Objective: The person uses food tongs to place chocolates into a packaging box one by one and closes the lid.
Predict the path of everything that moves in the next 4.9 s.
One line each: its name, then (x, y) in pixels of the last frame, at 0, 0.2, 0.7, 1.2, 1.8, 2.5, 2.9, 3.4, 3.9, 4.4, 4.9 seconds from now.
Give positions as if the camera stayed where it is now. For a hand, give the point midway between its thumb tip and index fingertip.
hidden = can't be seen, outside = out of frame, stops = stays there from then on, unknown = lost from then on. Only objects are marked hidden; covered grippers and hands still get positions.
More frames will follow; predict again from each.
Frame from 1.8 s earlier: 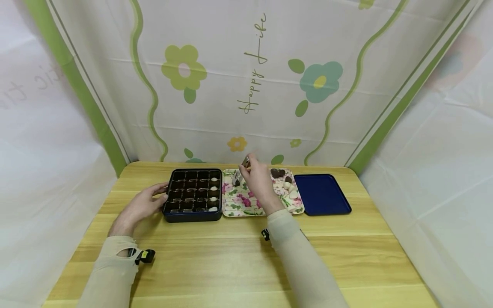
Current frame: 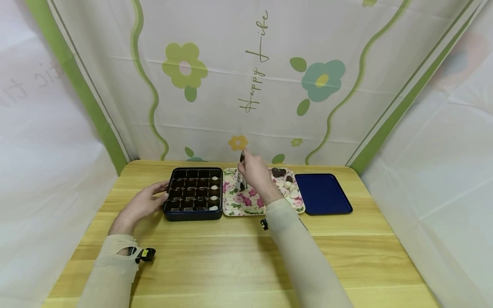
metal food tongs: (241, 172) (241, 172) (224, 163) (206, 168) (203, 171) (203, 171) (206, 167) (208, 169) (208, 170) (206, 171) (239, 154)
dark chocolate piece: (242, 188) (242, 188) (223, 177) (206, 183) (203, 187) stops
right hand: (240, 156) (241, 156) (223, 152) (205, 156) (201, 161) (202, 158) (205, 155) (204, 158) (205, 161) (205, 162) (238, 150)

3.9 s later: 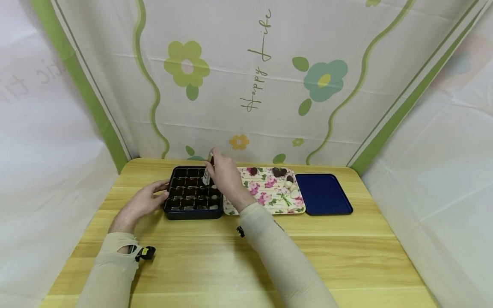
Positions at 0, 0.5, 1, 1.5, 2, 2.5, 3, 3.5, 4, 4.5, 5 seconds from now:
metal food tongs: (209, 169) (207, 170) (240, 154) (260, 155) (260, 159) (260, 166) (261, 168) (262, 167) (262, 169) stops
dark chocolate piece: (253, 171) (253, 171) (253, 171) (253, 171) (255, 173) (254, 179) (256, 184) stops
right hand: (206, 160) (206, 161) (239, 149) (259, 150) (259, 155) (258, 160) (260, 163) (260, 163) stops

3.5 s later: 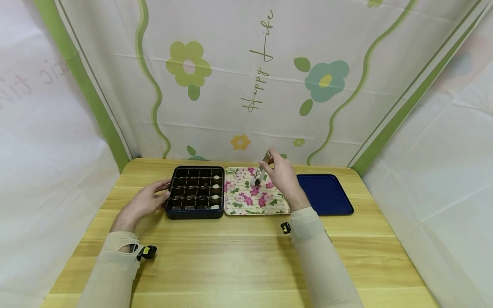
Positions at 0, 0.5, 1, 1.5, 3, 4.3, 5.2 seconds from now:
dark chocolate piece: (257, 182) (258, 184) (260, 184) (260, 183) (249, 174) (249, 173) (249, 184)
right hand: (261, 163) (262, 163) (267, 164) (265, 163) (262, 156) (261, 159) (277, 162)

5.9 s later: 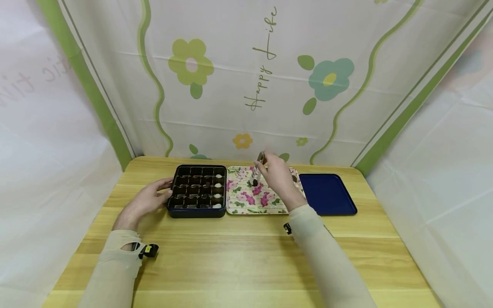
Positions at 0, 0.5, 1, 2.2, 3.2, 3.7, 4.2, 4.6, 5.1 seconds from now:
metal food tongs: (257, 168) (255, 165) (228, 153) (211, 160) (260, 155) (291, 164) (302, 171) (301, 171) (291, 169)
dark chocolate piece: (255, 183) (250, 180) (222, 169) (208, 178) stops
white chocolate piece: hidden hidden (292, 184) (292, 184) (292, 184) (292, 184) (292, 184) (293, 184) (277, 183)
right hand: (257, 163) (255, 159) (229, 149) (212, 150) (261, 152) (292, 160) (305, 166) (303, 167) (299, 162)

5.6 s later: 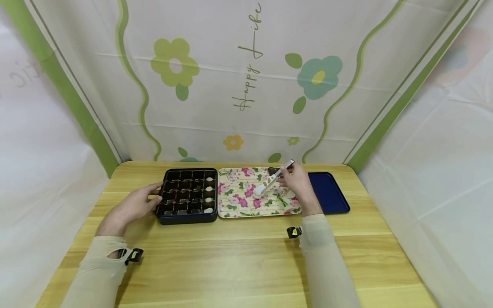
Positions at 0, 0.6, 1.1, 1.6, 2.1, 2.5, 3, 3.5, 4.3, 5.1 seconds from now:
metal food tongs: (274, 178) (268, 176) (267, 178) (267, 178) (265, 176) (260, 178) (261, 176) (238, 175) (181, 192) (178, 195)
white chocolate piece: (257, 194) (264, 194) (261, 195) (262, 195) (257, 192) (256, 194) (253, 191) (229, 190) (179, 207) (181, 211)
right hand: (283, 167) (268, 170) (264, 172) (267, 172) (266, 169) (262, 171) (264, 168) (239, 169) (179, 186) (176, 190)

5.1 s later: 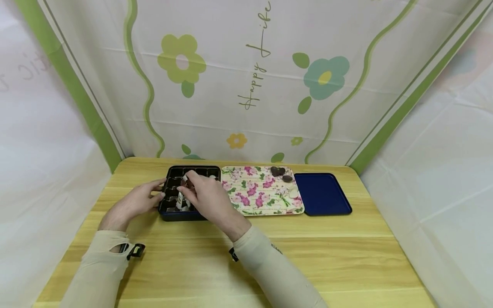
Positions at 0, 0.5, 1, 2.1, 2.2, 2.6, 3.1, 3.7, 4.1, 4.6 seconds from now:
metal food tongs: (183, 192) (203, 182) (240, 174) (296, 188) (296, 188) (301, 189) (271, 178) (266, 181) (267, 183) (270, 186)
white chocolate piece: (297, 203) (297, 203) (297, 203) (297, 203) (297, 203) (297, 205) (267, 189) (261, 189) (262, 190) (265, 196)
right hand: (180, 187) (202, 177) (240, 169) (297, 182) (298, 183) (301, 183) (274, 175) (268, 177) (268, 181) (271, 183)

